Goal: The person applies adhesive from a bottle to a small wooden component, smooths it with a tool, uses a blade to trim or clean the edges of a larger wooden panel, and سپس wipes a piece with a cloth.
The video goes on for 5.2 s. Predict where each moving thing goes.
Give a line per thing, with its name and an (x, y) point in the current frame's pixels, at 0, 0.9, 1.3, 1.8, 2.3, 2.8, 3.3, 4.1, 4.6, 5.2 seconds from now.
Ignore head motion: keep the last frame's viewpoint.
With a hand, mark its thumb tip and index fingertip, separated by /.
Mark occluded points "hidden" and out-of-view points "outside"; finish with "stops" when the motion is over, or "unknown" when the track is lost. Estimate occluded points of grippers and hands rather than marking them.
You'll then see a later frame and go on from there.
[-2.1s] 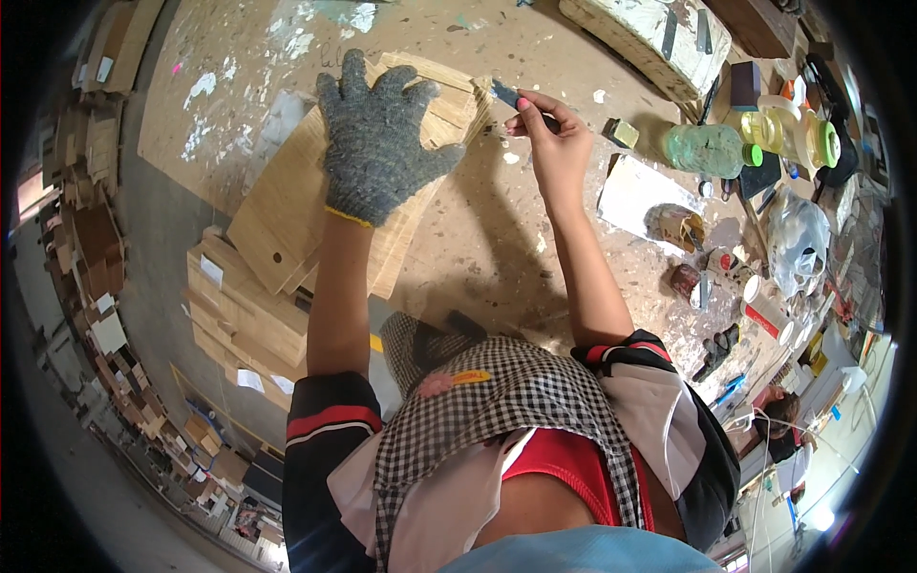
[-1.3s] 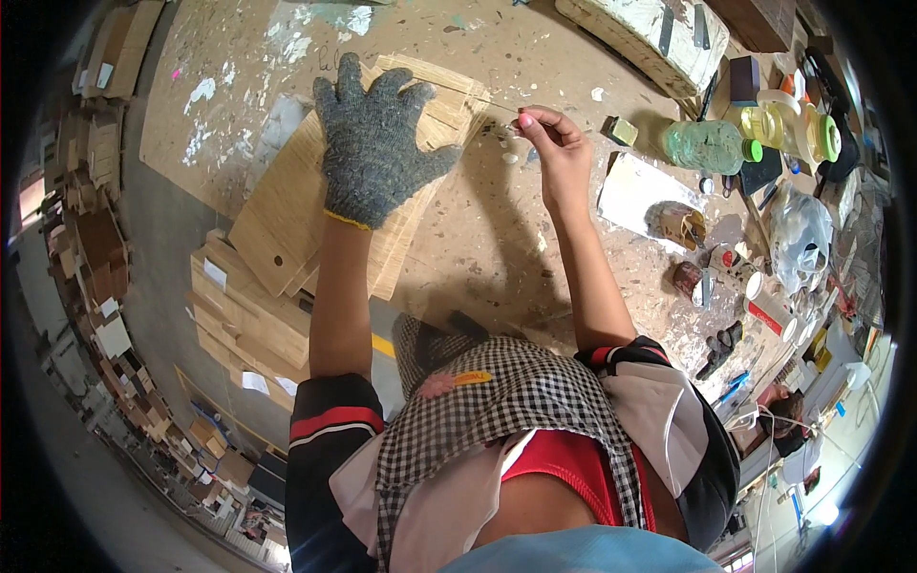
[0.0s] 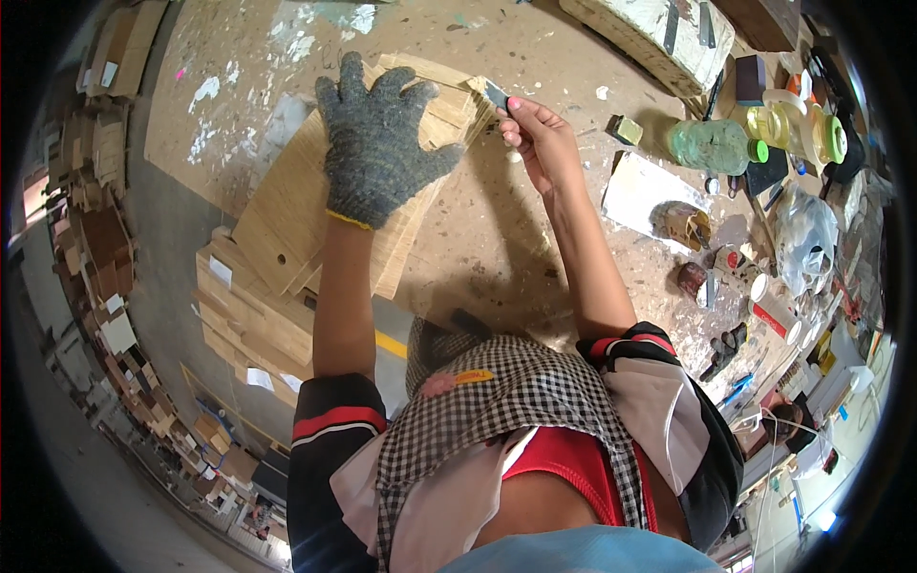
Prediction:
dark metal scraper blade: (499, 97) (509, 92) (505, 97) (505, 97) (508, 97) (513, 97) (513, 96) (509, 126) (511, 122) (515, 119)
right hand: (515, 102)/(507, 104) (526, 100)/(519, 102) (523, 102)/(517, 102) (524, 103)/(517, 104) (526, 100)/(519, 104) (528, 103)/(523, 104) (526, 108)/(523, 106) (527, 132)/(520, 131) stops

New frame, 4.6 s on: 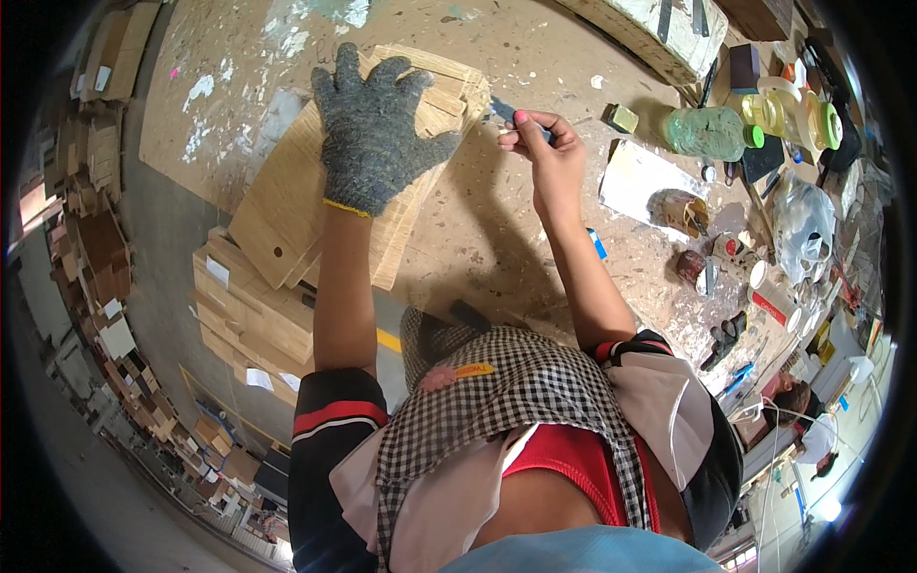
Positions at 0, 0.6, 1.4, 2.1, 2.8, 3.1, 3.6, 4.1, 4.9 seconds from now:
dark metal scraper blade: (507, 112) (511, 107) (621, 212) (682, 252) (634, 194) (630, 187) (642, 220) (698, 264) (661, 65)
left hand: (442, 131)/(422, 78) (444, 129)/(424, 76) (426, 124)/(408, 76) (434, 108)/(399, 60) (435, 106)/(402, 57) (441, 109)/(405, 57) (440, 107)/(408, 58) (433, 103)/(403, 54) (448, 111)/(413, 60)
right hand: (520, 118)/(513, 118) (521, 121)/(520, 120) (636, 229)/(632, 219) (683, 270)/(679, 266) (638, 210)/(639, 211) (629, 205)/(633, 208) (644, 242)/(648, 240) (704, 279)/(701, 279) (668, 80)/(660, 74)

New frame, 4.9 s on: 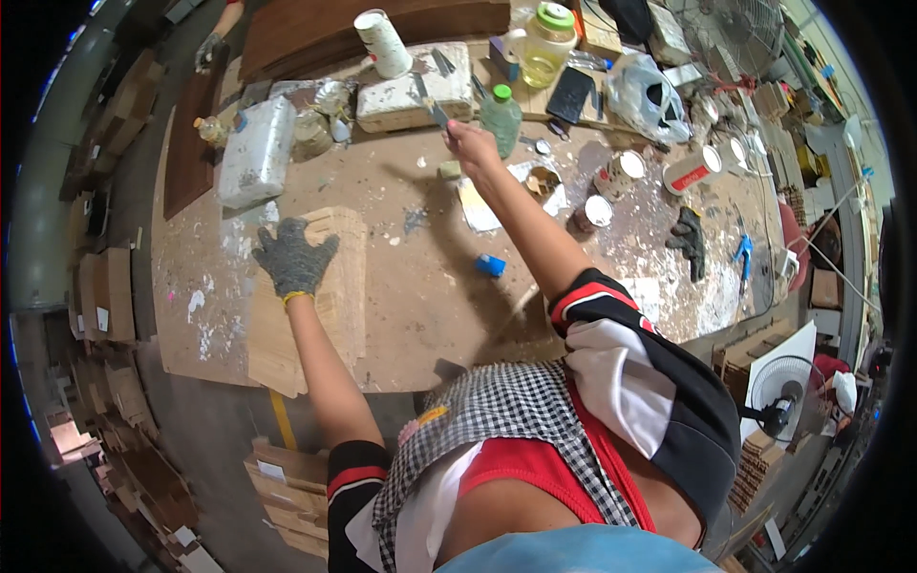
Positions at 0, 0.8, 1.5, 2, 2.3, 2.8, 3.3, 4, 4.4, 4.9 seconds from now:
dark metal scraper blade: (440, 117) (608, 204) (594, 210) stops
small blue plastic block: (490, 265) (490, 265) (490, 265) (490, 265) (490, 265) (484, 252) (456, 271) (456, 287) (453, 257) (484, 211)
left hand: (333, 242)/(301, 225) (327, 234)/(295, 222) (279, 353)/(260, 347) (293, 349)/(280, 340) (294, 346)/(280, 335) (330, 380)/(316, 358) (427, 319)/(424, 297) (446, 297)/(436, 266) (452, 271)/(438, 247) (480, 228)/(469, 206)
right hand: (447, 122)/(443, 123) (618, 210)/(617, 209) (397, 332)/(397, 306) (362, 333)/(365, 308) (506, 237)/(514, 221) (488, 259)/(495, 234) (470, 273)/(466, 248) (476, 285)/(472, 262) (537, 187)/(548, 178) (555, 184)/(553, 183)

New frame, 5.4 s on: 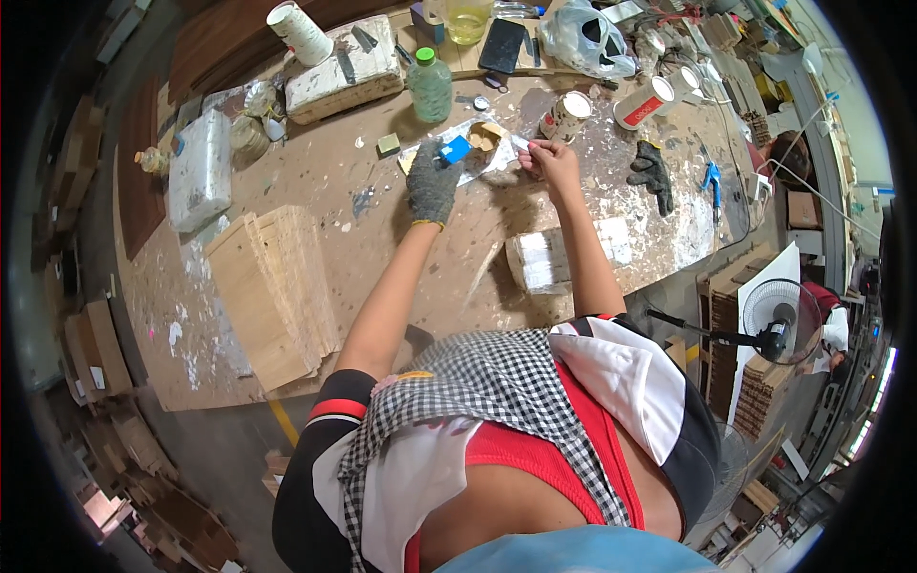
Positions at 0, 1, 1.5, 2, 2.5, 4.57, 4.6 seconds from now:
small blue plastic block: (454, 149) (451, 158) (413, 207) (454, 163) (383, 284) hidden hidden
thin putty applicator stick: (513, 145) (480, 154) (498, 138) hidden hidden hidden hidden
left hand: (461, 165)/(443, 142) (460, 169)/(440, 149) (430, 208)/(414, 198) (445, 263)/(422, 240) (328, 489)/(314, 487) (148, 357)/(151, 358) (150, 359)/(153, 360)
right hand: (531, 144)/(528, 144) (505, 162)/(503, 162) (497, 143)/(511, 130) (460, 159)/(470, 155) (375, 390)/(374, 386) (131, 337)/(133, 336) (133, 333)/(135, 332)

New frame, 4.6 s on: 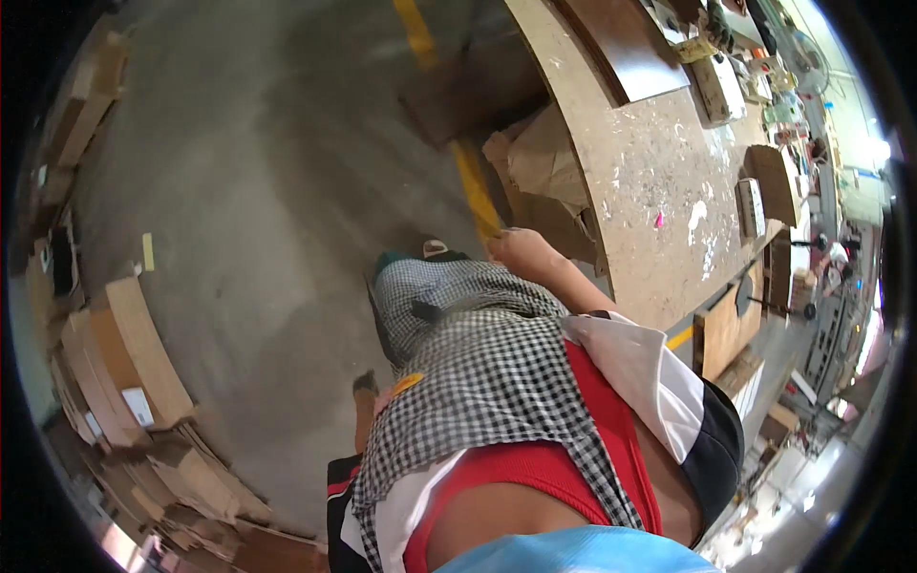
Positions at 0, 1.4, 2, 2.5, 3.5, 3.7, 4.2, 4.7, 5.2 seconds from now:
white cloth rag: hidden hidden hidden hidden hidden hidden (552, 100) (388, 128) (478, 132)
left hand: (372, 344)/(367, 346) (425, 213)/(431, 220) (425, 176)/(425, 180) (496, 174)/(490, 159) (356, 222)/(354, 226) (345, 277)/(342, 281) (351, 261)/(347, 261) (398, 120)/(400, 117) (474, 141)/(478, 124)
right hand: (500, 264)/(505, 262) (594, 95)/(597, 97) (551, 84)/(555, 84) (507, 120)/(520, 115) (582, 111)/(587, 113) (577, 111)/(582, 113) (560, 99)/(558, 107) (362, 167)/(377, 172) (492, 159)/(504, 144)

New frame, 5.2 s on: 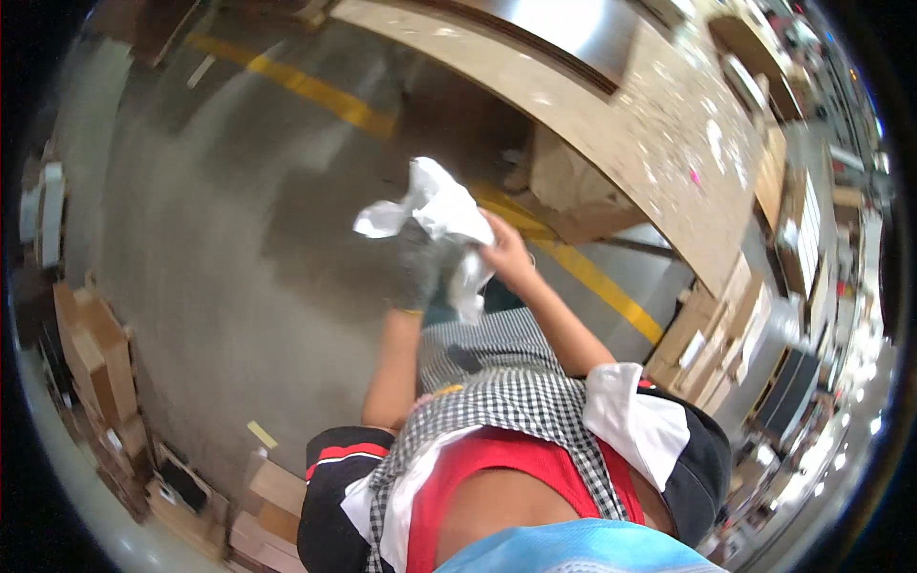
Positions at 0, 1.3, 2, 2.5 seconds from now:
white cloth rag: (437, 222) (773, 217) (827, 171) (817, 99)
left hand: (439, 238)/(431, 212) (780, 237)/(772, 217) (811, 183)/(810, 174) (814, 96)/(811, 85)
right hand: (470, 246)/(474, 213) (735, 385)/(735, 383) (828, 180)/(829, 172) (822, 90)/(819, 83)

